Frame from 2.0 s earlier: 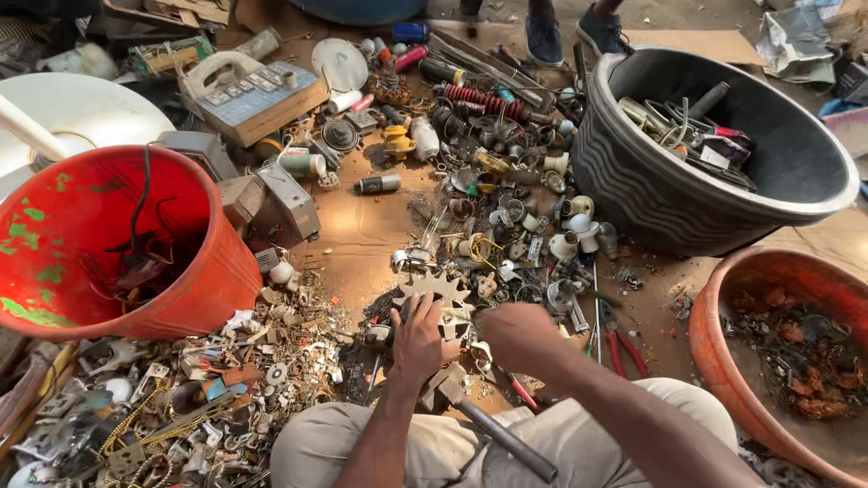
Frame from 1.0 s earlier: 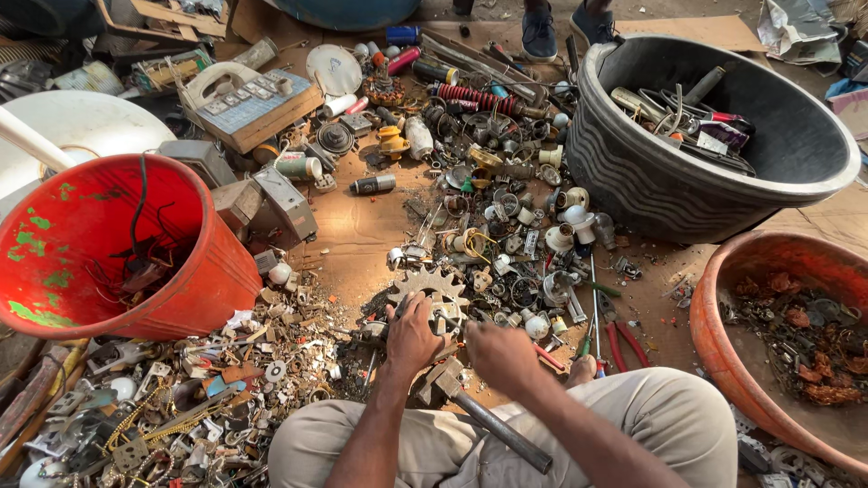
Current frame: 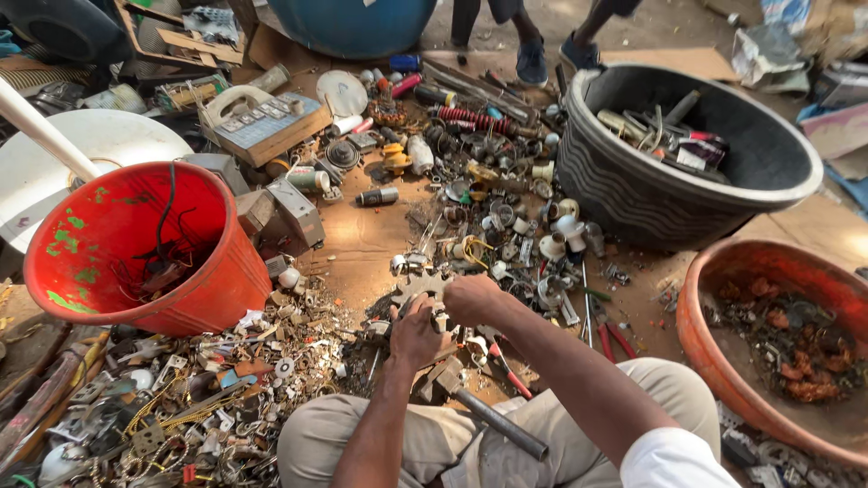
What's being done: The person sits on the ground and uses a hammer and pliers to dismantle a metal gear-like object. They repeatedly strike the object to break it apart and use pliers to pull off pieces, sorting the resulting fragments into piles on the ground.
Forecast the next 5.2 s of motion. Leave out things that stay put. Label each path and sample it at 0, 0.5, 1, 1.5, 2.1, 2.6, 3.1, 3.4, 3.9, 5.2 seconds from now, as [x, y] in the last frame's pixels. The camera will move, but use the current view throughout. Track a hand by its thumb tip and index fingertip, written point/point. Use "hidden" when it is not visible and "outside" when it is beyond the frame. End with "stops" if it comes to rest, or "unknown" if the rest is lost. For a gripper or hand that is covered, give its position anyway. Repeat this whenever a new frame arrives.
round metal motor housing: [437, 316] [454, 309] [446, 303] [444, 315] [444, 324] [443, 326] [438, 323] [440, 323] stops
worn screwdriver: [468, 314] [469, 311] [517, 338] [487, 353] [482, 356] [467, 355] [468, 355] [468, 357] [469, 361] [456, 365]
left hand: [433, 329]/[436, 314] [448, 315]/[447, 291] [421, 308]/[454, 301] [421, 316]/[455, 309] [420, 307]/[445, 303] [423, 312]/[444, 309] [421, 312]/[434, 304] [423, 312]/[437, 300] [435, 315]/[438, 303] [425, 314]/[437, 311]
right hand: [457, 306]/[463, 313] [477, 329]/[475, 319] [516, 347]/[507, 335] [488, 369]/[496, 357] [488, 373]/[496, 363] [469, 373]/[479, 359] [474, 371]/[479, 365] [473, 373]/[478, 364] [464, 374]/[464, 384] [455, 380]/[452, 388]

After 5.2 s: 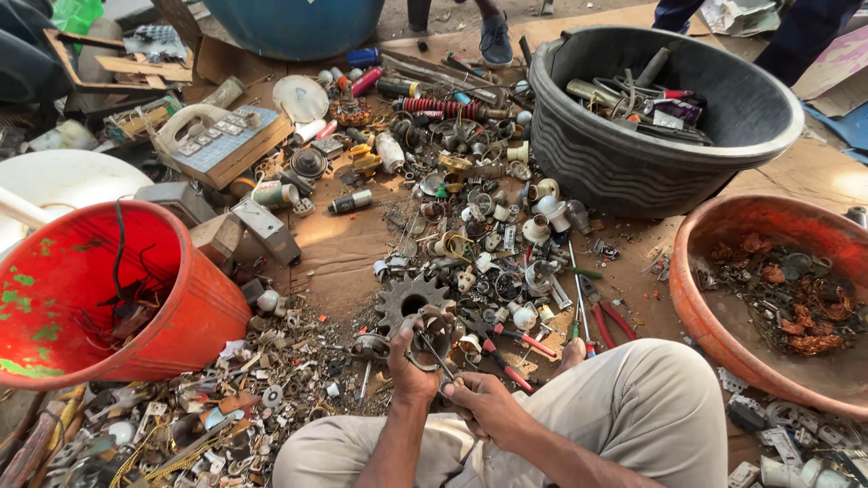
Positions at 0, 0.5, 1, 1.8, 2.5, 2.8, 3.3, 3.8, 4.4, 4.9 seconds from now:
round metal motor housing: [429, 340] [437, 341] [432, 336] [432, 338] [432, 340] [419, 332] [427, 344] [387, 339] [406, 340] [408, 340]
worn screwdriver: [449, 373] [454, 364] [447, 374] [451, 369] [452, 369] [448, 368] [449, 380] [489, 352] [452, 413] [452, 408]
left hand: [406, 329]/[420, 323] [415, 327]/[429, 314] [419, 332]/[428, 312] [417, 317]/[432, 308] [417, 323]/[424, 310] [426, 321]/[424, 312] [416, 328]/[429, 315] [360, 327]/[384, 317] [372, 320]/[406, 298] [376, 321]/[402, 299]
right hand: [449, 390]/[447, 398] [457, 385]/[461, 370] [446, 389]/[449, 405] [453, 378]/[453, 377] [456, 386]/[466, 372] [464, 386]/[472, 379] [451, 396]/[461, 408] [494, 356]/[496, 358] [469, 382]/[477, 373] [511, 364]/[516, 353]

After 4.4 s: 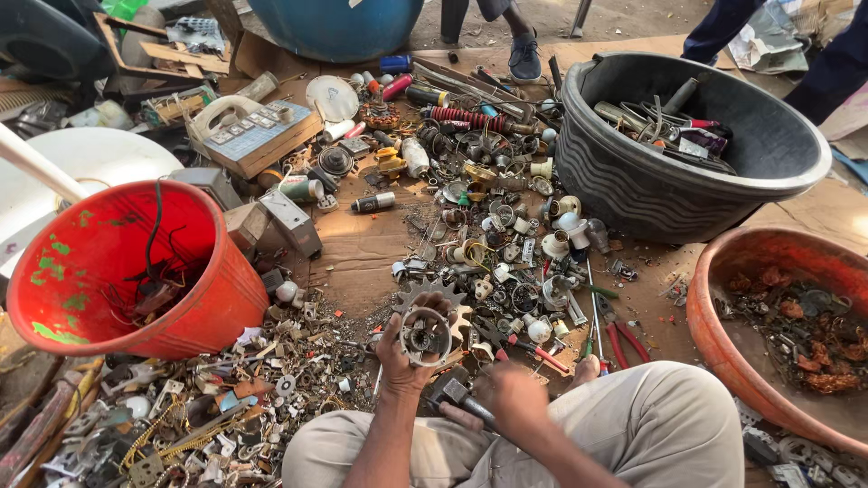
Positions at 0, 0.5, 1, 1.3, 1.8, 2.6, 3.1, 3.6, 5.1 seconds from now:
round metal motor housing: [425, 336] [427, 337] [410, 337] [410, 339] [428, 346] [449, 339] [418, 332] [361, 345] [354, 427]
red and black handled pliers: [510, 346] [518, 343] [544, 343] [466, 383] [447, 394] [465, 393] [481, 375] [460, 387] [390, 452]
left hand: [394, 314]/[428, 296] [397, 315]/[423, 296] [388, 318]/[411, 291] [392, 320]/[416, 296] [420, 330]/[441, 311] [448, 337]/[464, 324] [398, 312]/[424, 304] [328, 328]/[350, 314] [333, 399]/[367, 383]
right hand: [479, 386]/[487, 377] [520, 373]/[525, 363] [581, 381]/[551, 345] [495, 427]/[460, 394] [481, 445]/[458, 428] [472, 435]/[454, 412] [483, 417]/[480, 403] [480, 433]/[452, 400] [432, 468]/[422, 452]

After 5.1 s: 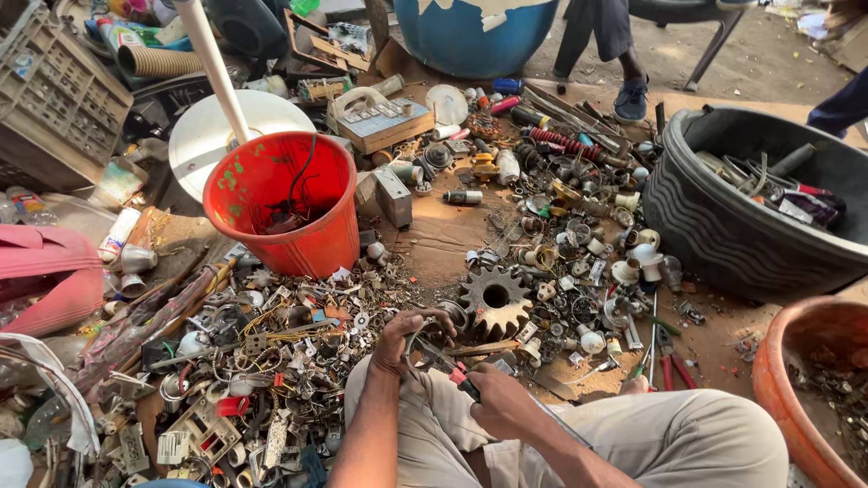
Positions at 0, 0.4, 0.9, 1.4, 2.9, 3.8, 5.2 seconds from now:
round metal motor housing: [427, 346] [428, 341] [404, 324] [410, 315] [462, 276] [452, 303] [570, 328]
red and black handled pliers: [454, 371] [455, 372] [456, 349] [382, 342] [566, 340] [551, 339] [558, 371]
left hand: [418, 317]/[445, 316] [417, 316]/[446, 317] [385, 293]/[413, 292] [384, 292]/[403, 291] [478, 263]/[467, 263] [470, 313]/[431, 306] [588, 360]/[566, 303]
right hand: [481, 405]/[474, 391] [484, 405]/[476, 398] [466, 380]/[459, 375] [418, 379]/[390, 345] [569, 364]/[566, 363] [562, 359]/[567, 347] [578, 332]/[574, 316]

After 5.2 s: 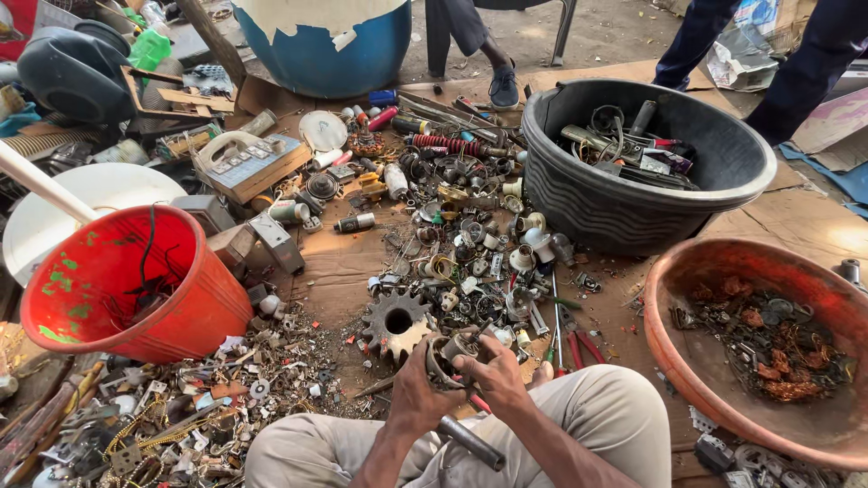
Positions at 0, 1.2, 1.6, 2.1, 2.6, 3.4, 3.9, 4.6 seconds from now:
round metal motor housing: [448, 359] [465, 367] [458, 368] [485, 361] [424, 365] [340, 371] [344, 370] [350, 368]
motor rotor with steel shaft: hidden [484, 338] [497, 335] [514, 332] [595, 307] [484, 331] [323, 370] [185, 438]
left hand: [468, 389]/[437, 335] [456, 363]/[468, 369] [469, 377]/[460, 355] [492, 367]/[491, 354] [435, 426]/[431, 394] [305, 367]/[329, 360] [305, 378]/[325, 359] [325, 361]/[349, 357]
right hand: [455, 362]/[454, 343] [495, 325]/[483, 327] [476, 334]/[479, 333] [509, 322]/[509, 321] [579, 290]/[578, 292] [473, 322]/[473, 329] [314, 361]/[306, 371] [121, 456]/[125, 452]

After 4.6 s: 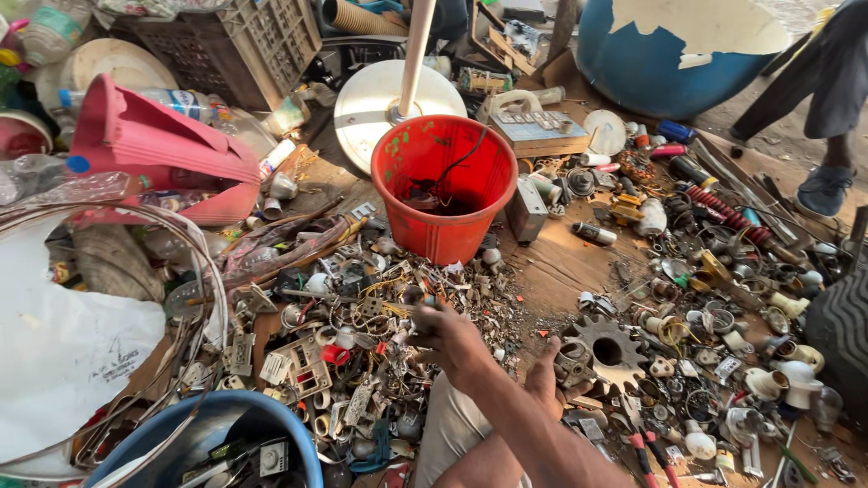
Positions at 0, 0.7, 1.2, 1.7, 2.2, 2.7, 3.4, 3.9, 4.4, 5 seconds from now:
round metal motor housing: [572, 363] [579, 373] [578, 378] [577, 383] [587, 383] [633, 420] [633, 413] [613, 349] stops
hammer with metal pipe handle: [599, 445] [599, 445] [599, 445] [599, 445] [599, 445] [599, 445] [599, 445] [599, 445] outside outside
motor rotor with steel shaft: [425, 320] [342, 329] stops
left hand: [556, 342]/[573, 352] [564, 344]/[580, 356] [524, 347]/[535, 352] [571, 352]/[591, 359] [586, 363]/[571, 344] [644, 455]/[644, 398] [619, 410]/[629, 394] [601, 366]/[608, 364] [604, 363]/[605, 352] [588, 443]/[589, 439]
right hand: [424, 311]/[417, 308] outside/[576, 444] outside outside outside [662, 438]/[651, 426] [658, 435]/[662, 412] [634, 448]/[638, 438] [611, 465]/[616, 463] [603, 461]/[606, 475]

